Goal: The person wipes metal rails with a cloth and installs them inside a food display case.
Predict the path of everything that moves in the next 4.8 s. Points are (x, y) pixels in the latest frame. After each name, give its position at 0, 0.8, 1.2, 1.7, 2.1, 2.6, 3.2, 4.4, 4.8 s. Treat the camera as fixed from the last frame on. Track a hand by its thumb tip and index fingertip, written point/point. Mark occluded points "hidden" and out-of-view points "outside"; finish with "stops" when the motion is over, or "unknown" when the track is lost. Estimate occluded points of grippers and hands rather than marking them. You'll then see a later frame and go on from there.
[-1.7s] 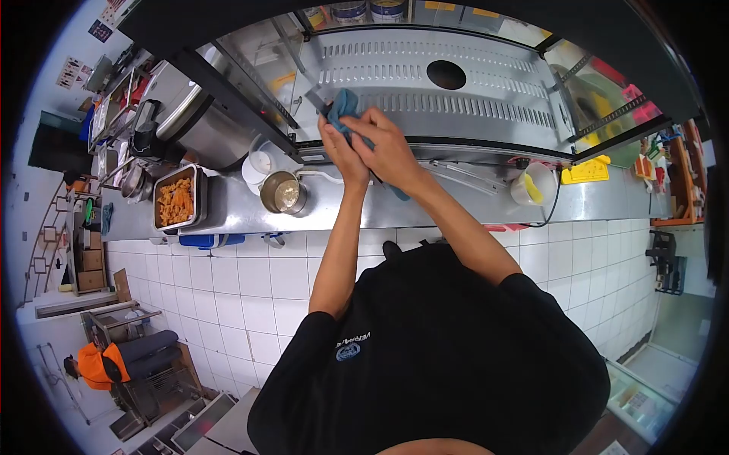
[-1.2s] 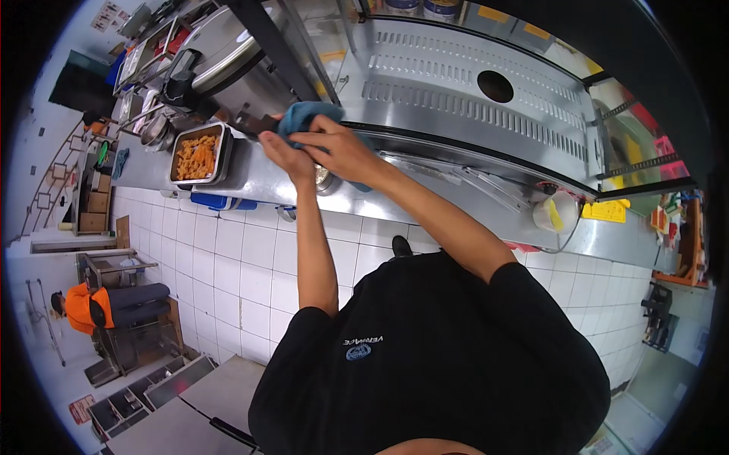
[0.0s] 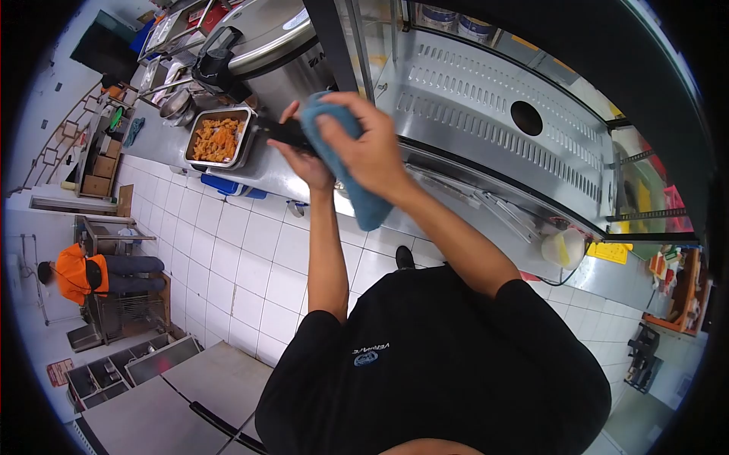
blue cleaning cloth: (345, 159) (356, 206) (400, 145) (403, 147) (381, 160) (348, 167) (336, 175) (320, 157) (291, 141)
flat metal rail: (296, 136) (247, 146) (269, 150) (353, 147) (362, 185) (354, 225) hidden (235, 126) (219, 120)
left hand: (261, 147)/(294, 110) (200, 161)/(241, 120) (216, 163)/(257, 120) (380, 145)/(380, 138) (330, 144)/(365, 129) (310, 169)/(339, 141) (284, 150)/(299, 141) (189, 126)/(224, 104) (183, 114)/(218, 103)
right hand: (325, 122)/(325, 105) (338, 182)/(336, 168) (415, 110)/(402, 107) (431, 113)/(418, 102) (380, 161)/(390, 137) (343, 178)/(343, 153) (347, 202)/(336, 185) (318, 132)/(323, 134) (278, 158)/(292, 140)

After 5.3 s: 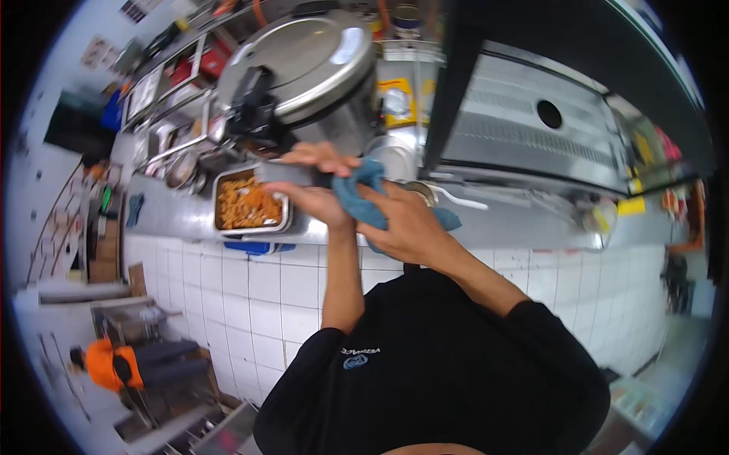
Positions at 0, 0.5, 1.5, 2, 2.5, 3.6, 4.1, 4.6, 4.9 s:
blue cleaning cloth: (364, 198) (449, 229) (427, 215) (411, 207) (427, 227) (515, 205) stops
flat metal rail: (317, 176) (320, 167) (362, 178) (372, 165) hidden (453, 180) (485, 110) (437, 104) (431, 112)
left hand: (255, 197)/(304, 161) (244, 166)/(285, 148) (300, 150)/(351, 162) (330, 168)/(378, 155) (415, 199)/(401, 193) (407, 169)/(416, 171) (502, 203)/(499, 203) (437, 316)/(434, 322) (451, 345)/(449, 352)
right hand: (365, 222)/(361, 185) (427, 197)/(426, 189) (423, 187)/(427, 171) (416, 165)/(410, 170) (436, 139)/(407, 167) (499, 194)/(491, 179) (487, 79)/(479, 84) (441, 70)/(438, 81) (431, 70)/(430, 77)

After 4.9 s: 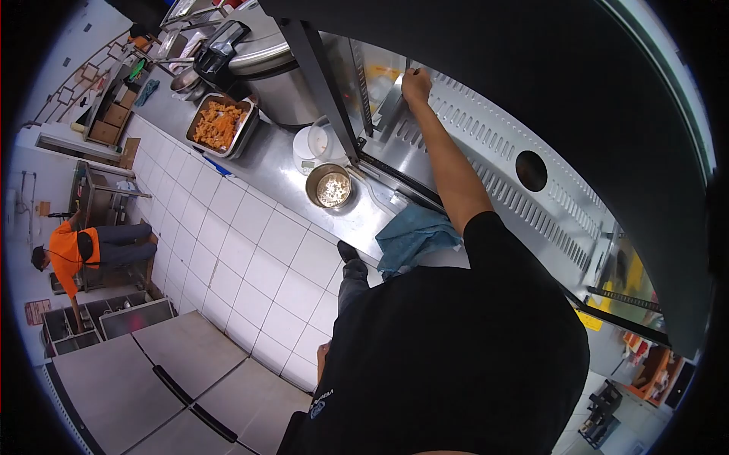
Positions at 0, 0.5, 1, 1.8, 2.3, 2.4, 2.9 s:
blue cleaning cloth: (413, 235) (413, 235) (413, 235) (408, 242) (405, 257) (420, 255) (402, 255)
flat metal rail: (391, 108) (390, 111) (388, 111) (395, 94) hidden hidden hidden
left hand: (330, 337)/(327, 343) (325, 322)/(324, 326) (331, 332)/(331, 337) (333, 278)/(323, 264) (404, 253)/(417, 250) (406, 273)/(421, 263) (214, 275)/(224, 284)
right hand: (409, 67)/(408, 75) (408, 67)/(407, 74) (406, 77)/(409, 90) (411, 253)/(412, 239) (407, 253)/(415, 236) (421, 249)/(432, 235) (385, 241)/(411, 239)

